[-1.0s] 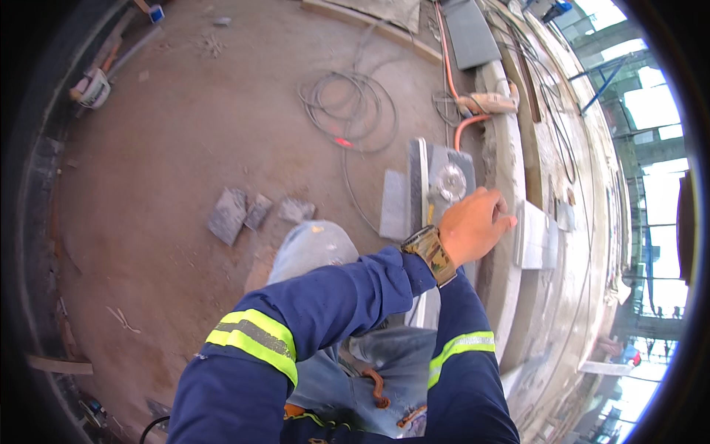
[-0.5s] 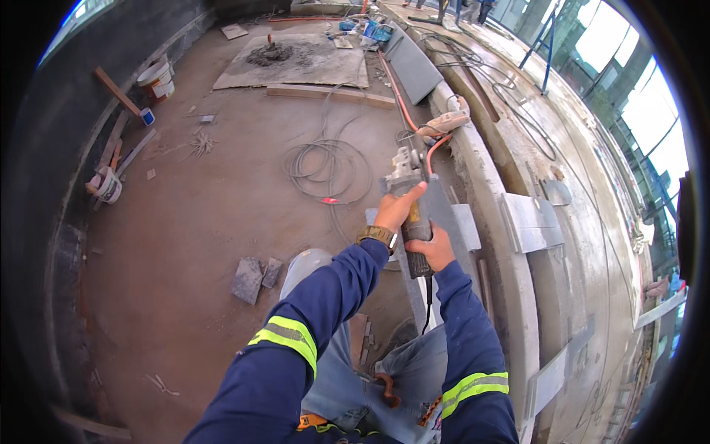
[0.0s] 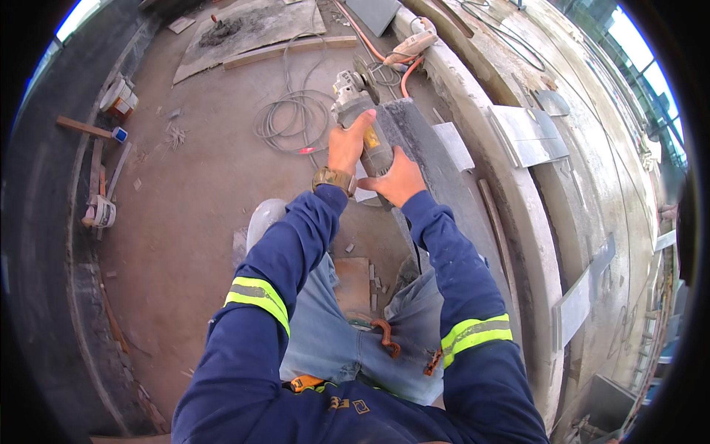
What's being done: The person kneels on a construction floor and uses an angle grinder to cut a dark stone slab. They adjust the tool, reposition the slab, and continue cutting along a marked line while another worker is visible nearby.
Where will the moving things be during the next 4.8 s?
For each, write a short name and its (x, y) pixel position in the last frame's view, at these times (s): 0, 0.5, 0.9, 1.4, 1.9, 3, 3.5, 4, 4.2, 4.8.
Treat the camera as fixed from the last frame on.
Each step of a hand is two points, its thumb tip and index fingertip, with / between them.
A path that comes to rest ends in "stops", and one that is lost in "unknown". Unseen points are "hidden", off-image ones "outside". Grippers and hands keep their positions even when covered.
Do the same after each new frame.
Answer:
grey angle grinder with yellow label: (365, 128) (361, 141) (349, 144) (354, 136) (361, 132) (356, 134) (357, 134) (356, 135) (356, 134) (347, 132)
left hand: (372, 112)/(367, 121) (364, 126)/(365, 132) (350, 128)/(354, 139) (349, 117)/(349, 134) (358, 117)/(361, 130) (354, 121)/(356, 132) (355, 121)/(357, 133) (354, 121)/(355, 133) (353, 121)/(355, 132) (350, 119)/(351, 129)
right hand: (369, 181)/(392, 156) (368, 194)/(389, 170) (363, 198)/(381, 169) (366, 171)/(379, 154) (365, 167)/(379, 153) (363, 164)/(372, 154) stops

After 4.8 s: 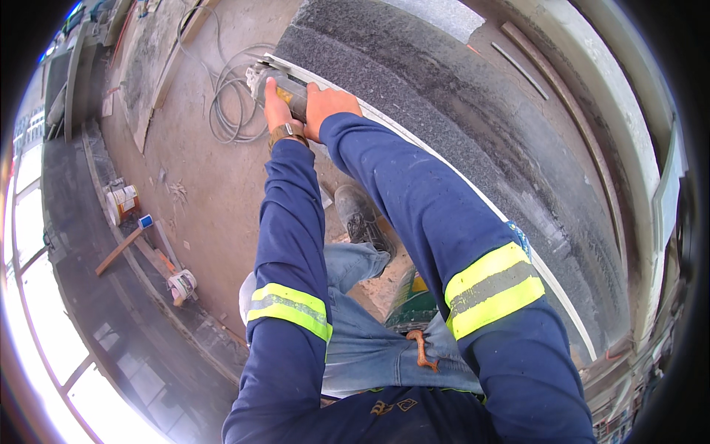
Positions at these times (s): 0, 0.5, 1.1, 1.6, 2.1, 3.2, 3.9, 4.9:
left hand: (268, 77)/(286, 78) (269, 73)/(284, 79) (272, 73)/(286, 80) (268, 74)/(282, 77) (267, 73)/(280, 77) (272, 73)/(286, 77) (270, 74)/(285, 78) (347, 161)/(331, 147)

